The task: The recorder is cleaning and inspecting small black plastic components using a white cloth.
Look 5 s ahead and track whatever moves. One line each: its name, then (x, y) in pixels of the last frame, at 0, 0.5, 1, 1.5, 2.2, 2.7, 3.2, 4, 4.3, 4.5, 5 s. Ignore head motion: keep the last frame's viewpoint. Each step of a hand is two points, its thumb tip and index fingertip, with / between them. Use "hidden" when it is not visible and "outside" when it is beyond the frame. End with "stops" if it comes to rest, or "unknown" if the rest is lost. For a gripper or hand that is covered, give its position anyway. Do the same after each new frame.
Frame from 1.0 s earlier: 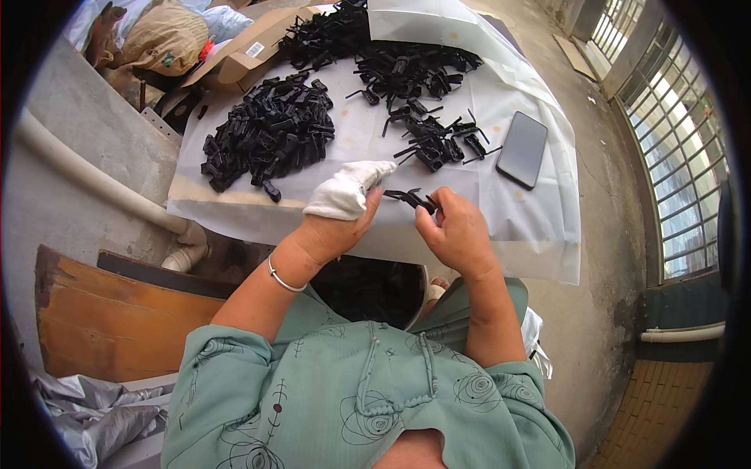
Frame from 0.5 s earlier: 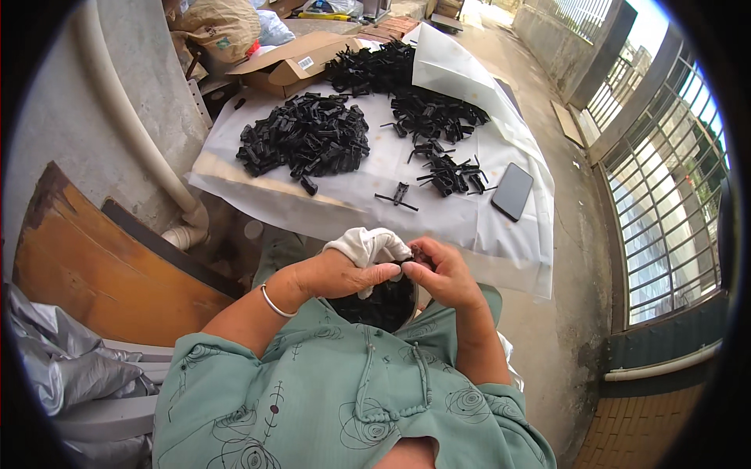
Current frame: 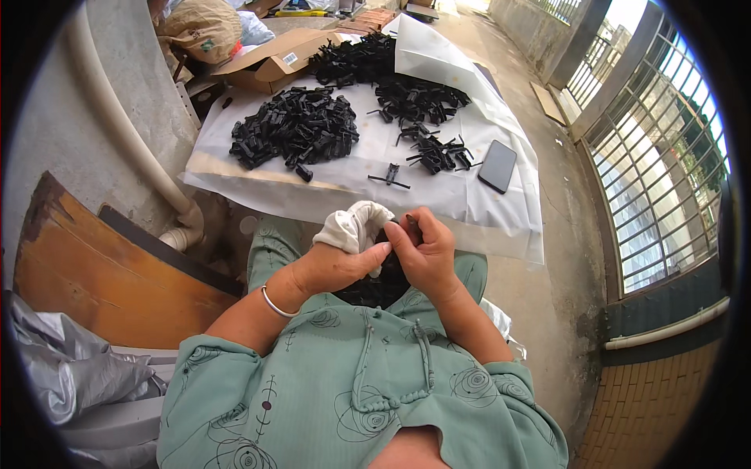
black plastic clip: (391, 234) (367, 208) (361, 207) (365, 201) (365, 203) (368, 203) (352, 189) (325, 166) stops
black plastic clip: (391, 175) (391, 175) (391, 175) (391, 175) (391, 175) (391, 175) (384, 181) (383, 190) (379, 201) (378, 200) (366, 185)
left hand: (385, 242)/(391, 226) (368, 218)/(373, 201) (364, 217)/(365, 200) (369, 209)/(367, 191) (367, 214)/(376, 201) (366, 209)/(375, 198) (361, 175)/(357, 162) (381, 198)/(384, 184) (380, 204)/(384, 189) (378, 207)/(381, 192) (368, 191)/(370, 175)
right hand: (392, 226)/(402, 226) (372, 213)/(372, 230) (367, 208)/(362, 225) (378, 208)/(375, 220) (375, 206)/(379, 216) (372, 206)/(374, 218) (395, 200)/(400, 201) (389, 192)/(392, 204) (385, 199)/(389, 213) (383, 199)/(387, 216) (384, 210)/(383, 212)

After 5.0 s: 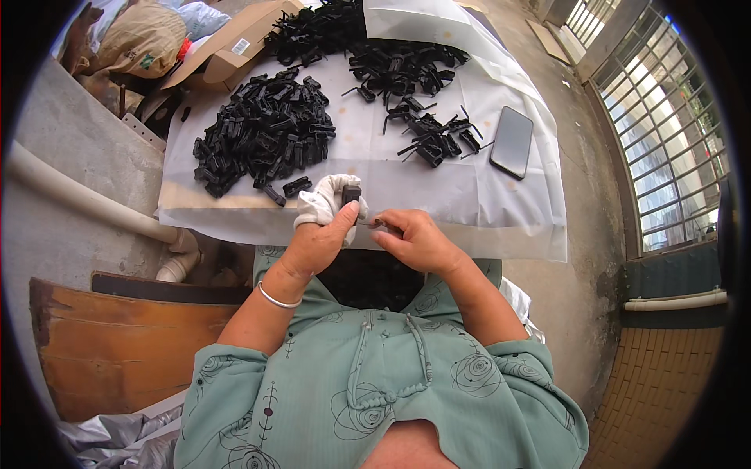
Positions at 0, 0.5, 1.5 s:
black plastic clip: (351, 197) (364, 212) hidden
black plastic clip: hidden (429, 152) (413, 161)
left hand: (355, 206)/(355, 182) (368, 226)/(380, 207) (345, 157)/(352, 124)
right hand: (378, 223)/(378, 223) (376, 213)/(382, 222) (415, 171)/(426, 157)

